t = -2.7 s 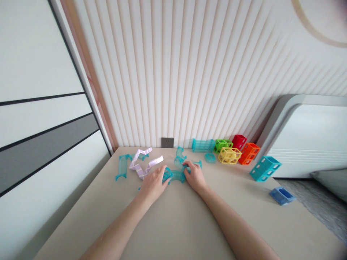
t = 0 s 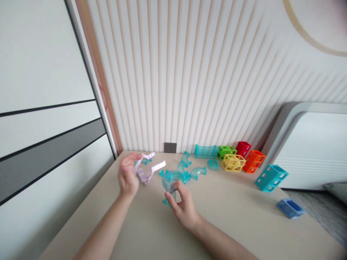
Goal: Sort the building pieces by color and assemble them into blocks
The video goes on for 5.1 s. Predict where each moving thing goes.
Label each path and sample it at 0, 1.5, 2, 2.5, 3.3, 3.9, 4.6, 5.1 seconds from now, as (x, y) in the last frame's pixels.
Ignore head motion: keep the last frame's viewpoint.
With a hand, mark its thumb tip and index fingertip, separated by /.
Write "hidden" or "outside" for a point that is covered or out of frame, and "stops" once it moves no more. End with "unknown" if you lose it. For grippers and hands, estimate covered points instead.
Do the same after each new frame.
translucent teal wavy track half: (169, 189) (180, 181) (178, 179) (177, 182) (175, 182) stops
lilac zigzag stair piece: (147, 172) (147, 172) (147, 172) (149, 171) (150, 170) (150, 170) (150, 170) (154, 170)
right hand: (168, 192)/(171, 196) (178, 178)/(179, 183) (176, 181)/(178, 186) (175, 183)/(178, 188) (174, 185)/(176, 189) stops

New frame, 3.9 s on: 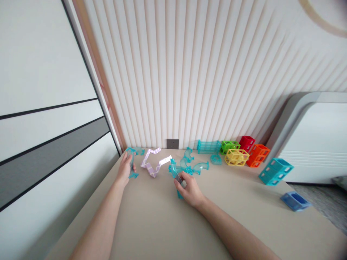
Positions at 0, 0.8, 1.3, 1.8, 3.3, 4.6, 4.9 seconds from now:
translucent teal wavy track half: (132, 162) (134, 163) (134, 163) (157, 168) (168, 184) (164, 163) (169, 163)
translucent teal wavy track half: (177, 177) (176, 177) (175, 177) (179, 176) (173, 183) (165, 167) (170, 167)
lilac zigzag stair piece: (153, 166) (153, 166) (157, 166) (150, 159) stops
left hand: (135, 154)/(134, 152) (137, 155)/(132, 151) (137, 154)/(137, 150) (160, 165)/(155, 154) (173, 170)/(174, 164) (164, 166)/(158, 158) (159, 163)/(158, 156)
right hand: (176, 181)/(179, 184) (175, 181)/(177, 184) (175, 181)/(177, 184) (178, 178)/(179, 180) (182, 179)/(175, 177) (176, 177)/(176, 165) (184, 169)/(182, 163)

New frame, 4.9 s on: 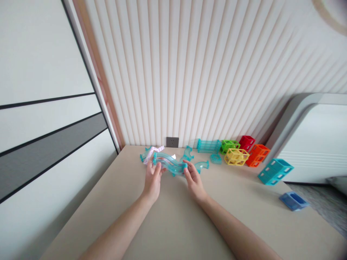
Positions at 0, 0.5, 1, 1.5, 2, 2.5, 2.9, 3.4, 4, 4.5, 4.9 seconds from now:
translucent teal wavy track half: (170, 162) (173, 160) (176, 159) (179, 161) (180, 163) (176, 162) (175, 162) (176, 161) (175, 161) stops
translucent teal wavy track half: (170, 165) (173, 163) (176, 163) (179, 166) (180, 167) (177, 167) stops
left hand: (160, 162)/(158, 154) (158, 161)/(160, 157) (158, 162)/(161, 156) (165, 165)/(167, 166) (166, 167)/(167, 170) (160, 162)/(162, 163) (157, 160)/(160, 159) (161, 161)/(164, 159) stops
right hand: (185, 168)/(182, 161) (189, 165)/(188, 158) (192, 163)/(191, 157) (195, 161)/(193, 158) (198, 160)/(191, 158) (194, 163)/(190, 157) (194, 163)/(191, 156) (193, 165)/(191, 157) (215, 157)/(215, 154) (209, 158)/(208, 154) (200, 163)/(198, 162)

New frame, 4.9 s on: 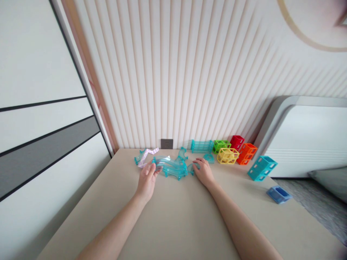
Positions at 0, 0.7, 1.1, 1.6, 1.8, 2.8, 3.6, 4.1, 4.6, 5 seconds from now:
translucent teal wavy track half: (170, 165) (171, 167) (171, 167) (171, 167) (171, 167) (187, 174) (193, 168) (202, 153) (204, 153) (204, 155)
translucent teal wavy track half: (170, 168) (171, 171) (171, 170) (172, 170) (172, 171) (187, 177) (193, 173) (201, 156) (203, 156) (204, 157)
translucent teal curved track half: (192, 168) (184, 169) stops
small round teal piece: (209, 159) (208, 158) (208, 159) (215, 169) (216, 170) (222, 170) stops
left hand: (155, 164)/(158, 162) (156, 165)/(158, 163) (156, 164)/(158, 164) (158, 165)/(159, 163) (158, 166)/(160, 163) (174, 181)/(171, 168) (178, 176)/(176, 165) (194, 158)/(190, 153) (197, 159)/(194, 153) (197, 156)/(194, 153)
right hand: (194, 164)/(192, 162) (205, 160)/(203, 156) (207, 162)/(206, 158) (216, 172)/(214, 165) (218, 174)/(215, 166) (202, 178)/(200, 166) (208, 175)/(206, 161) (232, 162)/(229, 155) (216, 167)/(210, 163) (213, 168)/(206, 166)

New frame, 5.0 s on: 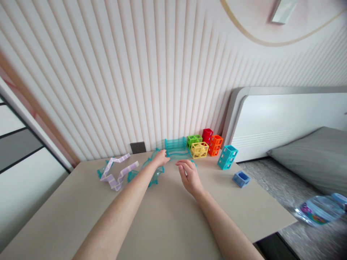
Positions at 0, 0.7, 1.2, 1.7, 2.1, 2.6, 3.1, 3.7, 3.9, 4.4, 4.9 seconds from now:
left hand: (171, 155)/(169, 153) (164, 157)/(165, 151) (130, 190)/(136, 187) (132, 190)/(137, 188) (132, 189)/(136, 188) (133, 189)/(137, 188) (133, 190)/(137, 189) (133, 190)/(138, 189) (133, 190)/(138, 189) (133, 190)/(139, 189) (124, 183)/(128, 181)
right hand: (180, 166)/(175, 165) (182, 164)/(180, 162) (189, 169)/(192, 158) (192, 168)/(196, 158) (192, 168)/(197, 159) (193, 168)/(197, 158) (191, 167)/(193, 156) (193, 168)/(198, 157) (193, 168)/(198, 158) (191, 168)/(196, 158) (193, 169)/(199, 158)

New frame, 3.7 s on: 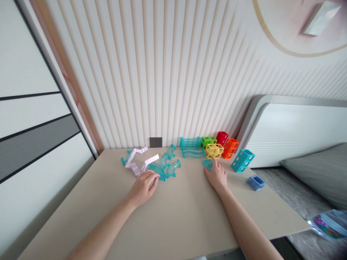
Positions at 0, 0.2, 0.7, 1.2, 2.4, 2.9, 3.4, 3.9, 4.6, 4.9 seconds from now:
translucent teal curved tube: (158, 171) (158, 171) (158, 171) (158, 171) (158, 171) (157, 170) (160, 176) (161, 177) stops
left hand: (156, 179)/(161, 179) (157, 179)/(160, 179) (156, 179)/(161, 179) (149, 172)/(152, 171) (141, 172)/(141, 171) (138, 168)/(138, 166) (154, 178)/(158, 168) (154, 178)/(156, 169) (153, 179)/(156, 172) (153, 180)/(155, 172)
right hand: (207, 167)/(212, 158) (207, 167)/(212, 159) (206, 167)/(211, 158) (207, 168)/(214, 159) (180, 175)/(177, 170) (159, 180)/(158, 173) (164, 185)/(162, 179) (171, 184)/(166, 179) (165, 188)/(163, 179) (165, 187)/(164, 180)

